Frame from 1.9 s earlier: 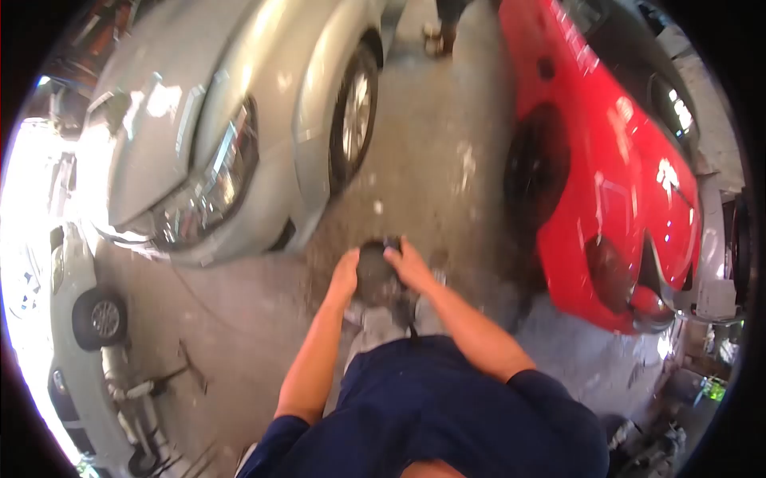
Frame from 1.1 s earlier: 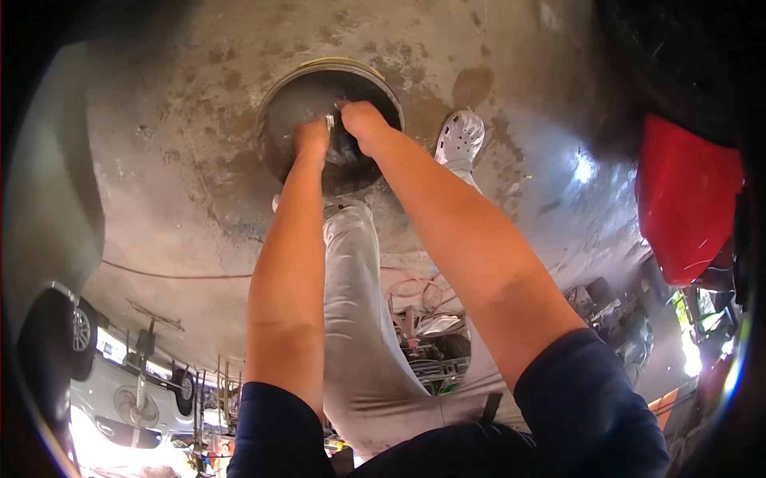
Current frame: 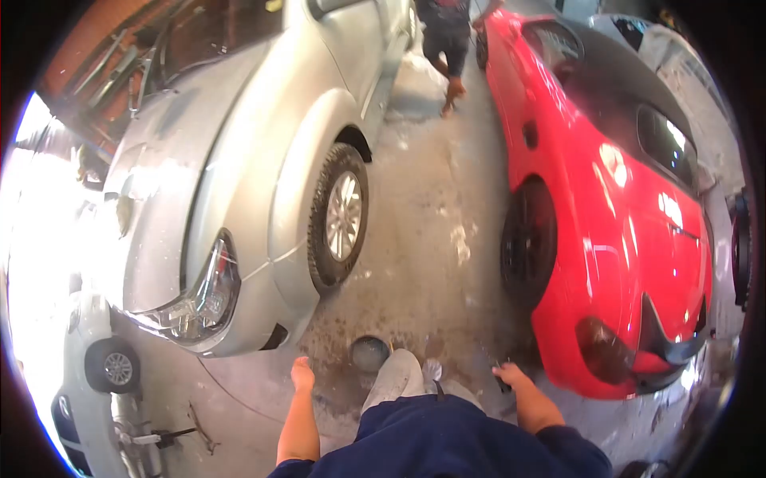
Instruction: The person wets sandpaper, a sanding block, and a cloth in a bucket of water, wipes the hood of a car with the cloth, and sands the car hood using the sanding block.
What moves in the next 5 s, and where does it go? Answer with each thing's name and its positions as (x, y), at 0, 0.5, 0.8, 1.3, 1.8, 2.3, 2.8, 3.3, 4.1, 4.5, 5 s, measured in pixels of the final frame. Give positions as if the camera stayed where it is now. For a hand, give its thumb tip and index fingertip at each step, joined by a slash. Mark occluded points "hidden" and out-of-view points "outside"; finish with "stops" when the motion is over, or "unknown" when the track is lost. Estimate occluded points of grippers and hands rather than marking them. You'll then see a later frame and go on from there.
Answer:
black sanding block wrapped in sandpaper: (502, 381) (472, 202) (333, 78) (183, 91) (193, 91) (191, 87) (204, 80) (200, 81) (201, 83) (196, 85) (195, 86)
left hand: (307, 355)/(307, 356) (407, 182)/(409, 175) (308, 74)/(323, 64) (187, 78)/(178, 83) (194, 87)/(188, 90) (196, 82)/(190, 88) (209, 80)/(203, 79) (206, 81)/(200, 81) (204, 82)/(198, 80) (198, 84)/(194, 84) (197, 87)/(193, 85)
right hand: (491, 370)/(496, 373) (482, 184)/(462, 189) (339, 57)/(315, 67) (249, 47)/(246, 57) (202, 48)/(201, 46) (205, 70)/(200, 69) (205, 65)/(202, 65) (204, 64)/(202, 65) (203, 62)/(200, 64) (204, 68)/(201, 69) (204, 72)/(203, 73)

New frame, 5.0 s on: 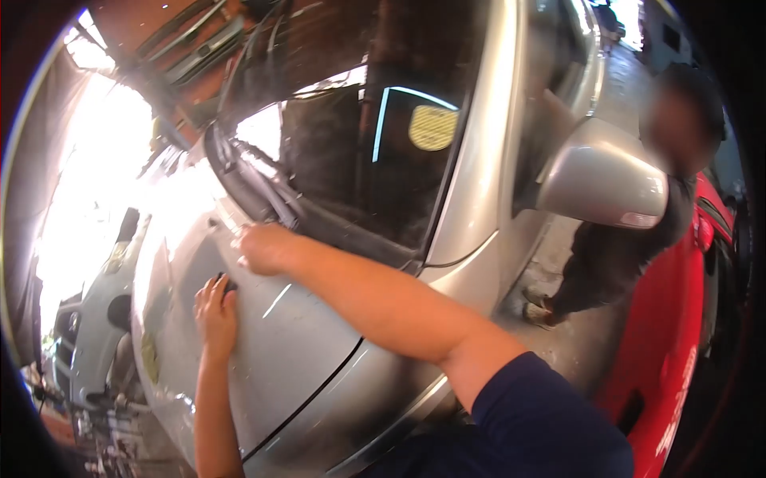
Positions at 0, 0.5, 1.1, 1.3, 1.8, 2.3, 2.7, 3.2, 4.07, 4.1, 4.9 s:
black sanding block wrapped in sandpaper: (225, 287) (233, 298) (213, 262) (206, 241) (204, 241) (210, 254) (211, 255) (222, 289) (203, 245) (206, 254) (213, 267)
left hand: (229, 294)/(223, 278) (237, 302)/(229, 286) (220, 263)/(214, 253) (211, 238)/(207, 232) (208, 242)/(204, 235) (211, 259)/(210, 246) (216, 259)/(213, 246) (226, 287)/(220, 274) (211, 248)/(206, 245) (213, 251)/(208, 247) (223, 263)/(215, 259)

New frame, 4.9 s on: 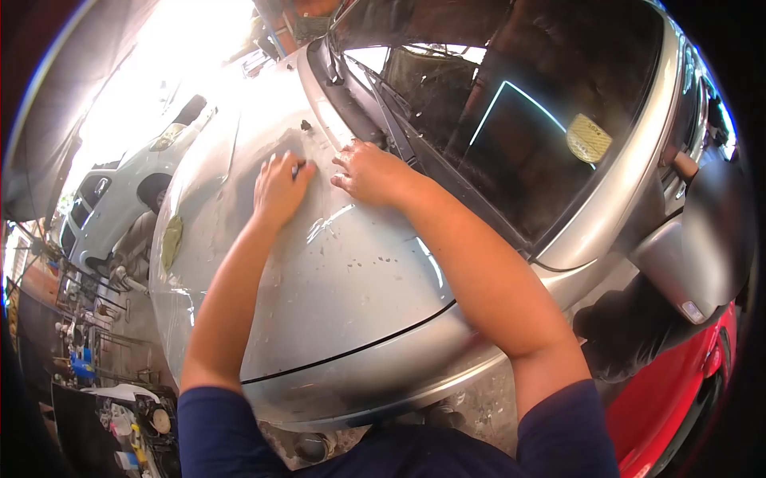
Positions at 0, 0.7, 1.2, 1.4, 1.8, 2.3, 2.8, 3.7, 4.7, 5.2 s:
black sanding block wrapped in sandpaper: (296, 170) (305, 159) (289, 139) (288, 174) (287, 156) (290, 149) (287, 142) (281, 209) (258, 241) (270, 253)
left hand: (310, 170)/(300, 163) (319, 161)/(310, 153) (299, 137)/(291, 134) (298, 173)/(293, 158) (294, 159)/(293, 147) (294, 154)/(293, 142) (294, 145)/(291, 134) (290, 213)/(288, 192) (268, 245)/(267, 227) (282, 259)/(283, 239)

